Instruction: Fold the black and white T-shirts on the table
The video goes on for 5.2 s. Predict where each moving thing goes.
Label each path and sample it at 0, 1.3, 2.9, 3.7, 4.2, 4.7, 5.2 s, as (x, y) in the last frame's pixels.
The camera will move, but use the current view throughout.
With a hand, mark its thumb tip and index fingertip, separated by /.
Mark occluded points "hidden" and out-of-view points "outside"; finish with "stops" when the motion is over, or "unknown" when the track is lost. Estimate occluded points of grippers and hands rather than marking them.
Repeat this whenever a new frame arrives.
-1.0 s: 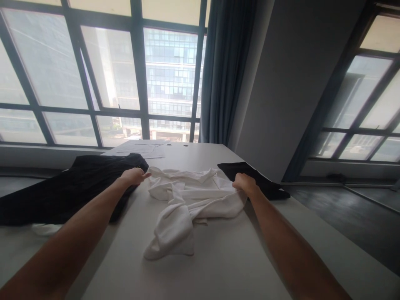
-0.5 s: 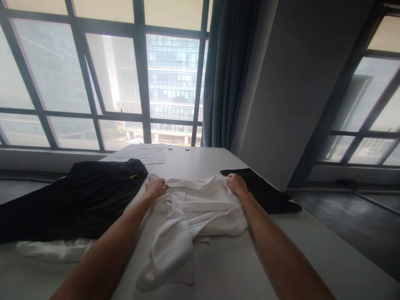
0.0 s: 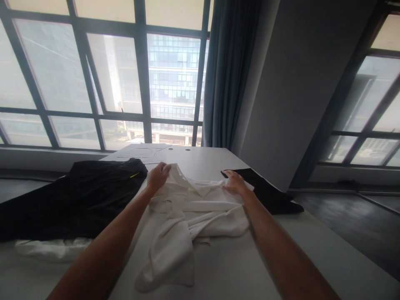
white T-shirt: (193, 215) (189, 203) (190, 202) (181, 201) (181, 202) (183, 197) (184, 200)
left hand: (169, 166)/(168, 170) (162, 158)/(155, 152) (141, 158)/(139, 157) (172, 173)/(167, 168) (170, 174)/(167, 169) (174, 196)/(178, 194) (150, 220)/(162, 215)
right hand: (226, 186)/(223, 173) (204, 161)/(208, 153) (233, 164)/(235, 160) (193, 174)/(197, 170) (196, 174)/(198, 170) (199, 196)/(201, 197) (218, 208)/(225, 199)

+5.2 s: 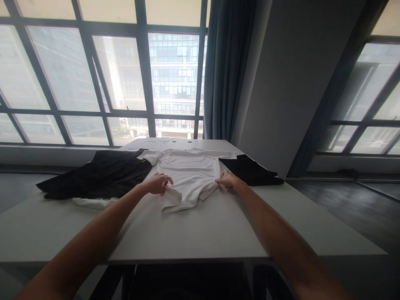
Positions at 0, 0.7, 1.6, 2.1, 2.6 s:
white T-shirt: (188, 175) (187, 174) (194, 181) (196, 181) (193, 183)
left hand: (162, 188)/(171, 186) (170, 185)/(168, 187) (158, 182)/(154, 185) (150, 208)/(159, 195) (150, 190)/(145, 196)
right hand: (214, 181)/(220, 175) (215, 177)/(218, 170) (241, 183)/(247, 182) (243, 194)/(246, 190) unknown

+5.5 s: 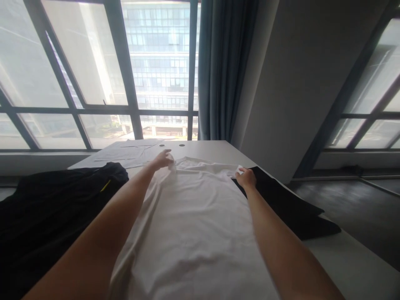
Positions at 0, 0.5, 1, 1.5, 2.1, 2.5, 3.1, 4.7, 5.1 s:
white T-shirt: (197, 218) (197, 218) (195, 216) (191, 218) (177, 221) (171, 222) (173, 226) (176, 225) (175, 223)
right hand: (237, 172)/(239, 169) (237, 172)/(239, 169) (234, 169)/(237, 164) (226, 165)/(229, 159) (183, 139)/(188, 131) (159, 179)/(159, 168) (182, 181)/(188, 176) (193, 173)/(197, 172) (193, 174)/(197, 176)

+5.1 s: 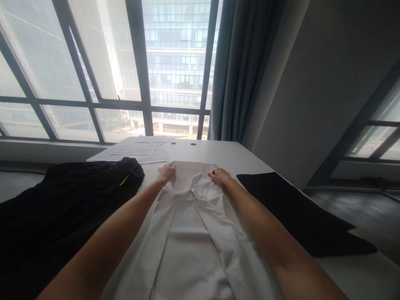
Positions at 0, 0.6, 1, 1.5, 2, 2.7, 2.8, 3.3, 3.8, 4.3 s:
white T-shirt: (189, 223) (191, 226) (189, 225) (188, 218) (189, 221) (189, 220) (189, 218) (187, 213) (191, 213) (193, 225)
left hand: (174, 166)/(176, 170) (173, 170)/(173, 174) (181, 185)/(172, 179) (182, 173)/(174, 166) (189, 180)/(189, 171) (190, 182)/(181, 172) (189, 181)/(180, 171) (183, 177)/(176, 170) (168, 209)/(159, 201) (144, 277)/(139, 263)
right hand: (208, 176)/(211, 178) (216, 173)/(218, 177) (199, 183)/(204, 177) (196, 174)/(203, 167) (205, 186)/(206, 182) (196, 186)/(200, 174) (193, 185)/(197, 174) (198, 178)/(203, 168) (229, 212)/(236, 206) (248, 216)/(254, 206)

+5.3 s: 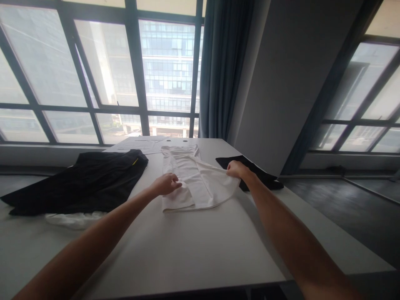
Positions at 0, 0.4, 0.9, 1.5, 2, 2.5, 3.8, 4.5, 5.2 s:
white T-shirt: (191, 178) (186, 177) (187, 176) (187, 177) (184, 177) (184, 179) (186, 179) (185, 177) (182, 177)
left hand: (181, 186)/(178, 184) (177, 203)/(175, 185) (173, 203)/(172, 203) (166, 208)/(162, 208) (172, 203)/(171, 200) (173, 206)/(174, 191) (172, 197)/(177, 190) (166, 198)/(172, 193) (158, 182)/(163, 178)
right hand: (229, 173)/(227, 171) (190, 192)/(195, 190) (212, 186)/(213, 185) (214, 186)/(216, 183) (200, 188)/(200, 187) (195, 185)/(195, 180) (206, 184)/(202, 182) (210, 188)/(207, 187) (208, 170)/(203, 170)

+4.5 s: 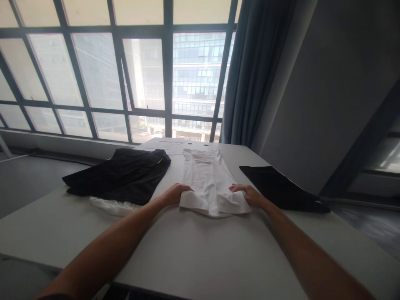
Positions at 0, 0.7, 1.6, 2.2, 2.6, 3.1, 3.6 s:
left hand: (188, 199)/(194, 195) (184, 183)/(188, 179) (189, 177)/(190, 174) (197, 190)/(193, 181) (191, 183)/(185, 176) (203, 181)/(199, 174) (188, 180)/(184, 172)
right hand: (235, 197)/(231, 195) (237, 178)/(229, 176) (226, 181)/(227, 173) (212, 188)/(217, 181) (215, 186)/(221, 181) (207, 179)/(211, 173) (224, 180)/(226, 177)

